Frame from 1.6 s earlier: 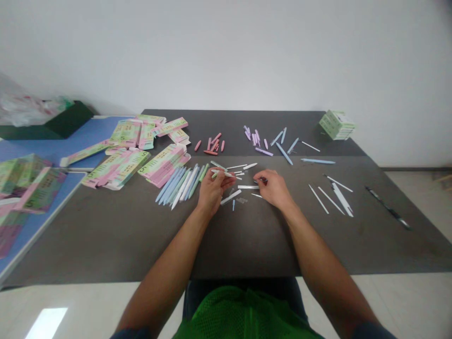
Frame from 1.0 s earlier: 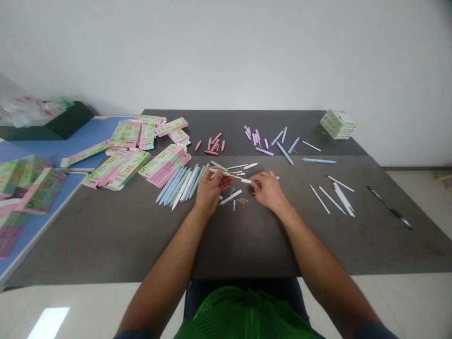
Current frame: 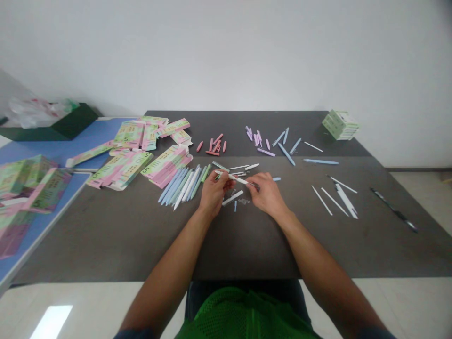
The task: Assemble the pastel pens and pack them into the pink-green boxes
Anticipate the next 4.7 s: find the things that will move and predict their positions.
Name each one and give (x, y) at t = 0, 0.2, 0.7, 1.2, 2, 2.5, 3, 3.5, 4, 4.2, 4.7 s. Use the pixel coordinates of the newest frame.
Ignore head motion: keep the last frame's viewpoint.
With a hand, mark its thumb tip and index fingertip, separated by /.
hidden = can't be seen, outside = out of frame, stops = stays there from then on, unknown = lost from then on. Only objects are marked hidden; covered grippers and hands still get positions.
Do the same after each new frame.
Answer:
right hand: (249, 185)/(245, 184) (249, 185)/(244, 186) (250, 185)/(244, 184) (250, 183)/(244, 180) (247, 184)/(246, 186) (245, 185)/(243, 185) (245, 184)/(243, 182) (246, 184)/(243, 183) (246, 184)/(242, 188) (246, 183)/(246, 193) (244, 186)/(241, 188)

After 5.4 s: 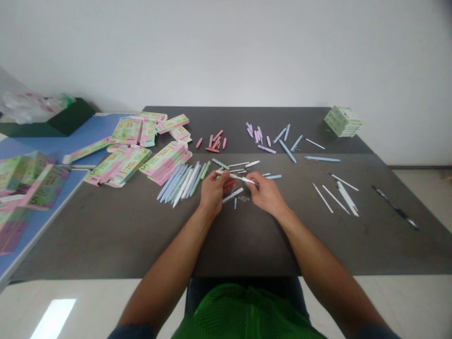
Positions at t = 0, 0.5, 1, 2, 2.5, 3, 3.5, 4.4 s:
off-white pen tip section: (225, 174) (225, 171) (224, 171) (228, 177) (231, 177) hidden hidden (234, 184)
white pen tip section: (252, 164) (252, 164) (252, 164) (252, 164) (252, 164) (256, 163) (245, 153) (232, 167)
thin white pen refill: (239, 178) (242, 178) (249, 179) (250, 176) (253, 175) (263, 167) (263, 165) (247, 174)
left hand: (231, 170)/(227, 175) (230, 170)/(229, 169) (231, 172)/(230, 171) (232, 178)/(231, 172) (233, 179)/(231, 172) (250, 164)/(251, 168) (249, 161)/(250, 157) (237, 167)/(233, 166)
right hand: (249, 184)/(244, 180) (251, 186)/(238, 177) (253, 183)/(250, 186) (256, 181)/(253, 185) (258, 179)/(256, 184) (268, 173)/(264, 176) (267, 171)/(262, 173) (255, 179)/(250, 184)

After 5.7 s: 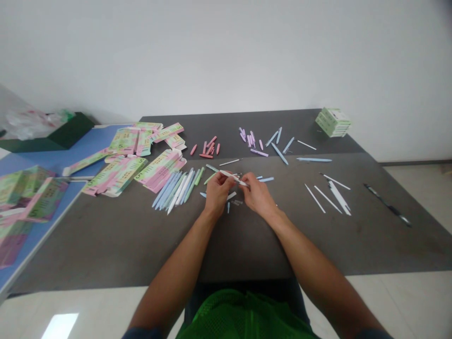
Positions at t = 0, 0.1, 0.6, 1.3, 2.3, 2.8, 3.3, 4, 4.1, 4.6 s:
white pen tip section: (229, 175) (229, 175) (229, 175) (214, 171) (221, 174) stops
left hand: (236, 178)/(232, 175) (236, 178)/(233, 175) (236, 178)/(233, 177) (219, 171)/(214, 168) (218, 172)/(220, 174) (224, 175)/(222, 171) (233, 180)/(232, 178) (227, 177)/(226, 176) stops

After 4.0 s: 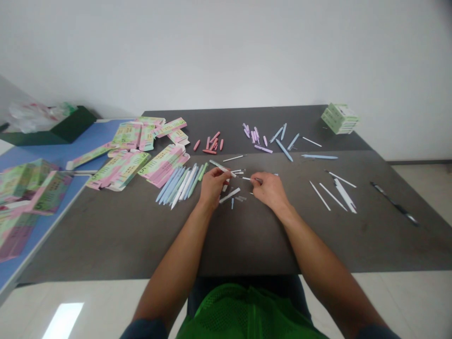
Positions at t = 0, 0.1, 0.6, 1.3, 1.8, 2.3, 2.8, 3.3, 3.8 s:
left hand: (232, 173)/(231, 172) (232, 172)/(231, 171) (235, 170)/(232, 171) (241, 175)/(239, 175) (241, 175)/(240, 175) (243, 177)/(243, 175) (241, 177)/(240, 174) (241, 177)/(239, 174) (238, 175)/(237, 172)
right hand: (254, 182)/(250, 183) (254, 182)/(249, 183) (249, 179)/(245, 180) (247, 182)/(243, 174) (247, 182)/(244, 177) (245, 180)/(242, 181) (245, 181)/(246, 183) stops

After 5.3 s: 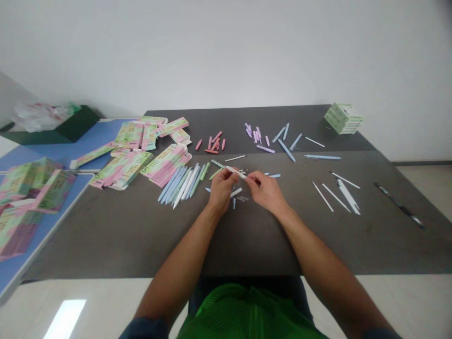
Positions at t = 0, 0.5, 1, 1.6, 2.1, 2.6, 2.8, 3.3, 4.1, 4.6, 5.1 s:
white pen barrel: (247, 179) (248, 178) (253, 170) (259, 175) (236, 168) (198, 169) (197, 169) (197, 169) (195, 174) stops
white pen tip section: (233, 170) (232, 170) (232, 171) (248, 190) (229, 178) hidden hidden hidden (188, 191) stops
left hand: (240, 175)/(239, 172) (238, 171)/(235, 169) (239, 172)/(236, 172) (251, 188)/(252, 193) (231, 180)/(232, 179) (196, 178)/(198, 176) (193, 180)/(195, 178) (197, 177)/(200, 176) (230, 174)/(230, 178) (234, 169)/(236, 170) (239, 170)/(236, 165)
right hand: (247, 179)/(248, 184) (248, 177)/(247, 181) (259, 165)/(256, 171) (265, 163)/(268, 156) (247, 176)/(249, 164) (235, 198)/(231, 197) (238, 194)/(235, 196) (245, 190)/(242, 192) (250, 186)/(246, 189) (254, 183)/(250, 187) (248, 178)/(246, 178)

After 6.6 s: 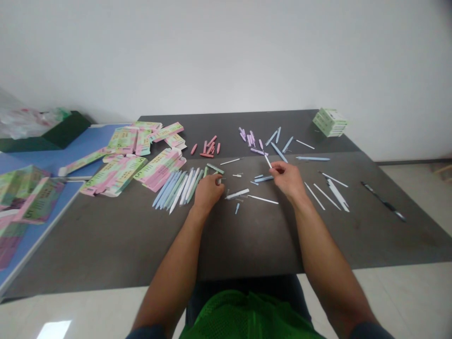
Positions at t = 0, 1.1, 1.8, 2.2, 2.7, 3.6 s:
white pen barrel: (237, 194) (237, 186) (233, 176) (204, 171) (205, 174) hidden
thin white pen refill: (268, 162) (246, 185) (247, 180) (253, 175) (259, 172) (241, 186)
left hand: (220, 185)/(223, 177) (230, 190)/(235, 190) (232, 181)/(231, 183) (204, 174)/(206, 178) (207, 179)/(208, 182) (227, 181)/(224, 176)
right hand: (271, 170)/(268, 168) (251, 189)/(248, 189) (255, 187)/(251, 187) (261, 181)/(257, 182) (266, 180)/(262, 180) (247, 190)/(247, 192)

